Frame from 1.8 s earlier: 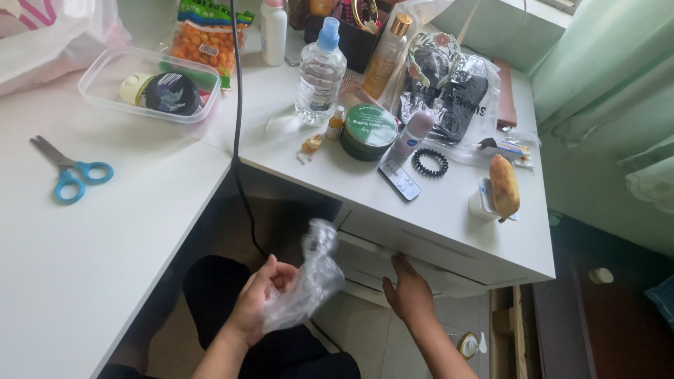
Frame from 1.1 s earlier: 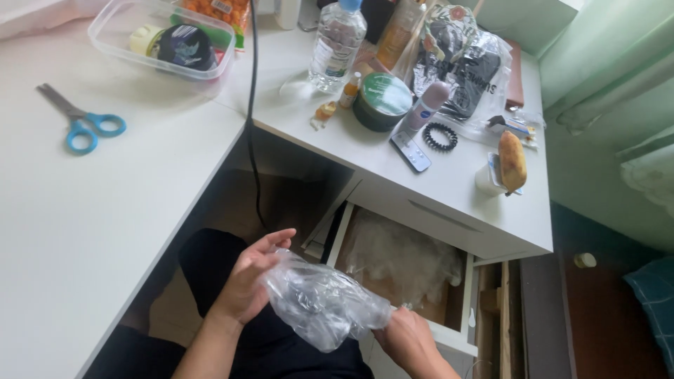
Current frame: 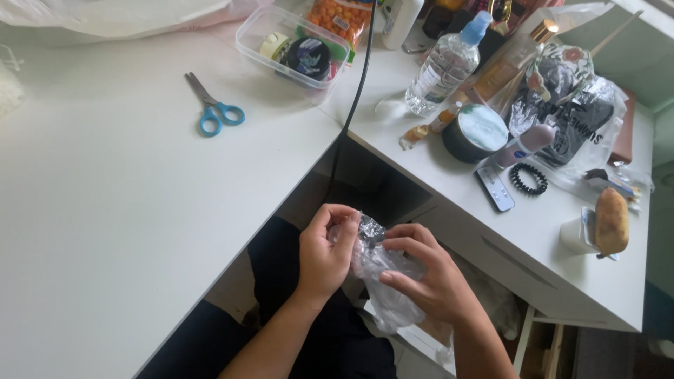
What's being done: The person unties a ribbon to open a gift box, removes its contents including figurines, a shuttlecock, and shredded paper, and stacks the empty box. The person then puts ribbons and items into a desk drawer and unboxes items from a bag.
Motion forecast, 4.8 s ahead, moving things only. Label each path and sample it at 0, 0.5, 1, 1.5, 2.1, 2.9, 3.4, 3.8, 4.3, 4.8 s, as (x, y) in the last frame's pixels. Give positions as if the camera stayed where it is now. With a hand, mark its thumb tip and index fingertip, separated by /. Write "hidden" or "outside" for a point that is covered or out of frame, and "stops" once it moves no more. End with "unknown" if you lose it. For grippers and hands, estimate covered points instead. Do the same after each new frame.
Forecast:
clear plastic bag: (381, 274) (395, 282) (373, 282) (384, 297) (390, 280) (412, 303) (466, 285) (455, 276) (464, 273) (463, 265)
white desk drawer: (453, 316) (453, 316) (453, 316) (453, 316) (453, 316) (453, 316) (453, 316) (453, 316) (453, 316) (452, 285)
left hand: (355, 218)/(355, 219) (342, 220)/(333, 223) (350, 211)/(353, 216) (397, 244)/(395, 224) (385, 217)/(390, 212) (438, 248)/(427, 237) (457, 270)/(471, 258) (430, 269)/(460, 244) (425, 280)/(463, 247) (392, 294)/(429, 278)
right hand: (381, 279)/(385, 254) (422, 236)/(427, 231) (407, 277)/(411, 239) (426, 264)/(437, 229) (432, 267)/(442, 226) (431, 285)/(430, 275) (476, 280)/(492, 265) (446, 288)/(468, 245) (456, 305)/(484, 254) (436, 344)/(441, 285)

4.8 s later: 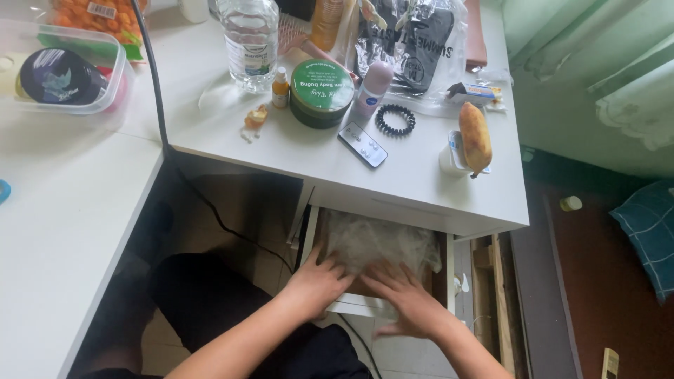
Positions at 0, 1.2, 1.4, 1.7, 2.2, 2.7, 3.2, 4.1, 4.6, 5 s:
white desk drawer: (377, 265) (356, 250) hidden hidden hidden hidden hidden hidden hidden hidden
left hand: (320, 306)/(351, 272) (329, 248)/(332, 238) (324, 276)/(314, 262) (113, 251)/(108, 238) outside outside outside outside outside outside
right hand: (377, 337)/(363, 274) (373, 243)/(377, 241) (329, 257)/(330, 255) (164, 269)/(168, 253) outside (44, 30)/(52, 30) outside/(47, 31) outside/(14, 20) outside outside

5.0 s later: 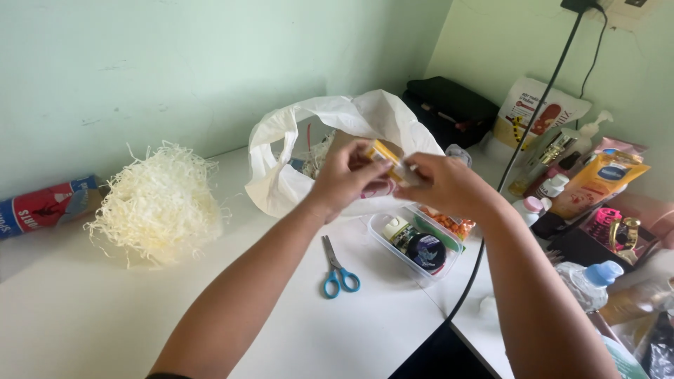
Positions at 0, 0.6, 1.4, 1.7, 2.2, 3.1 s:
yellow tube with barcode label: (392, 164) (398, 237) (391, 241) (391, 243) stops
clear plastic container of toiletries: (416, 244) (411, 255) (401, 254) stops
left hand: (387, 162)/(383, 152) (381, 226)/(378, 205) (368, 213)/(363, 215) (366, 218)/(361, 217) (345, 150)/(338, 142) (342, 131)/(332, 134)
right hand: (397, 198)/(405, 174) (396, 255)/(407, 234) (403, 258)/(395, 233) (404, 265)/(397, 239) (387, 236)/(390, 202) (395, 166)/(390, 159)

